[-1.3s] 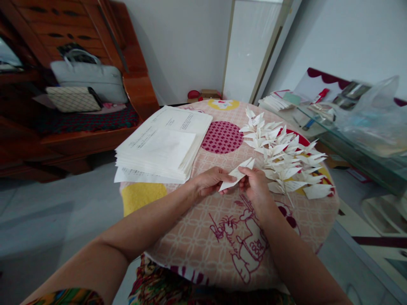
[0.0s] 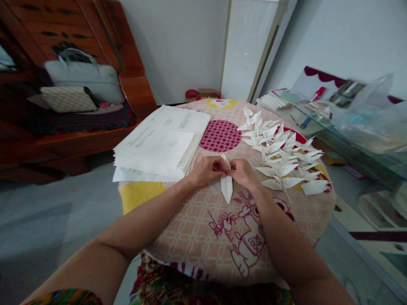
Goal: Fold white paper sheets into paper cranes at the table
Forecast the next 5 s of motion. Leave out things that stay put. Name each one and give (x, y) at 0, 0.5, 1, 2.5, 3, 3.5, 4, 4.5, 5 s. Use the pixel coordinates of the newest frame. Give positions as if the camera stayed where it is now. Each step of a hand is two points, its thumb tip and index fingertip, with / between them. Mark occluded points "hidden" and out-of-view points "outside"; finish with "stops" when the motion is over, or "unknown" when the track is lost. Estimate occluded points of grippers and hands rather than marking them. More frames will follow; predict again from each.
left hand: (225, 175)/(223, 174) (220, 182)/(227, 180) (224, 191)/(226, 182) (224, 171)/(219, 177) (223, 174)/(219, 178) (224, 173)/(218, 178) stops
right hand: (222, 171)/(226, 174) (237, 181)/(227, 180) (234, 183)/(228, 187) (231, 175)/(239, 182) (230, 176)/(236, 181) (230, 174)/(235, 180) (231, 173)/(231, 180) (230, 173)/(231, 177) (230, 172)/(231, 175)

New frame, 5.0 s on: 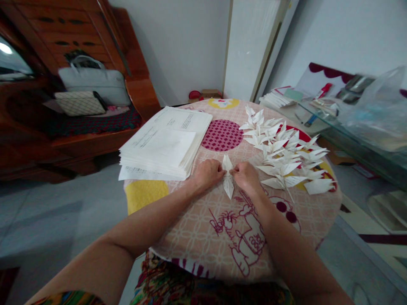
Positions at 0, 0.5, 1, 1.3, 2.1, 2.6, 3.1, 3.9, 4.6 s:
partly folded white paper crane: (228, 175) (228, 177) (228, 176) (229, 177) (228, 180) (233, 176) (236, 159) (235, 164) (233, 167)
left hand: (223, 171)/(218, 174) (224, 172)/(226, 175) (224, 173)/(226, 175) (226, 173)/(226, 173) (227, 172)/(235, 168) (224, 167)/(226, 166) (224, 161)/(221, 162) (228, 163)/(228, 164) (225, 164)/(228, 164)
right hand: (231, 171)/(232, 174) (229, 172)/(232, 175) (236, 174)/(234, 175) (232, 174)/(233, 174) (234, 173)/(234, 173) (238, 162)/(237, 171) (230, 166)/(230, 164) (233, 165)/(227, 166) (235, 165)/(229, 163)

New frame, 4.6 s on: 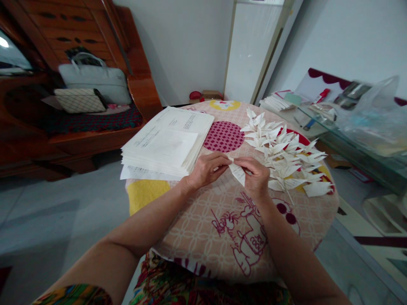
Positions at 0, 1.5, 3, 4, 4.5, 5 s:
partly folded white paper crane: (235, 169) (229, 169) (227, 167) (227, 167) (234, 174) (232, 178)
left hand: (228, 165)/(230, 165) (223, 174)/(221, 178) (226, 174)/(220, 176) (223, 176)/(222, 169) (228, 183)/(223, 187) (228, 188)/(222, 195)
right hand: (237, 166)/(232, 164) (232, 177)/(237, 183) (232, 174)/(231, 177) (233, 178)/(231, 175) (232, 190)/(235, 197) (230, 195)/(230, 200)

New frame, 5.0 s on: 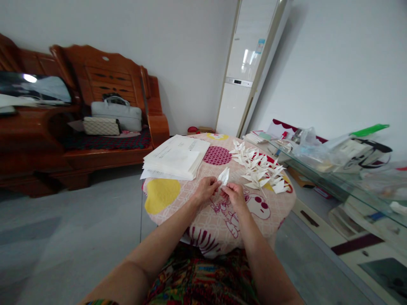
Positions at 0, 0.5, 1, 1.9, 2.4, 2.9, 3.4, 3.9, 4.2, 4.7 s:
right hand: (223, 187)/(222, 193) (222, 187)/(222, 194) (223, 188)/(223, 195) (225, 187)/(223, 185) (232, 184)/(228, 184) (230, 185)/(227, 186) (229, 185)/(226, 187) (229, 186)/(227, 187) (229, 186)/(227, 187) (225, 186)/(226, 186)

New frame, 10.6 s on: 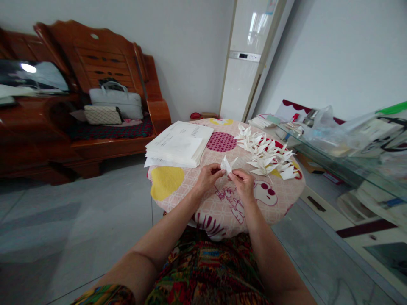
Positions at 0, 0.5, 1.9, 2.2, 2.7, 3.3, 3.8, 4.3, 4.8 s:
partly folded white paper crane: (228, 166) (230, 170) (225, 171) (229, 178) (218, 172) (221, 170) (221, 168) (221, 168) (226, 169)
left hand: (227, 171)/(225, 174) (227, 173)/(227, 170) (227, 175)/(223, 171) (227, 182)/(224, 178) (224, 179)/(219, 177) (226, 179)/(222, 181) (227, 177)/(224, 177) (227, 177)/(225, 177) (230, 178)/(227, 179)
right hand: (230, 174)/(229, 177) (230, 175)/(228, 175) (232, 179)/(224, 174) (232, 189)/(226, 183) (228, 180)/(221, 180) (228, 179)/(228, 180) (226, 181)/(227, 181) (228, 182)/(228, 183) (232, 182)/(231, 185)

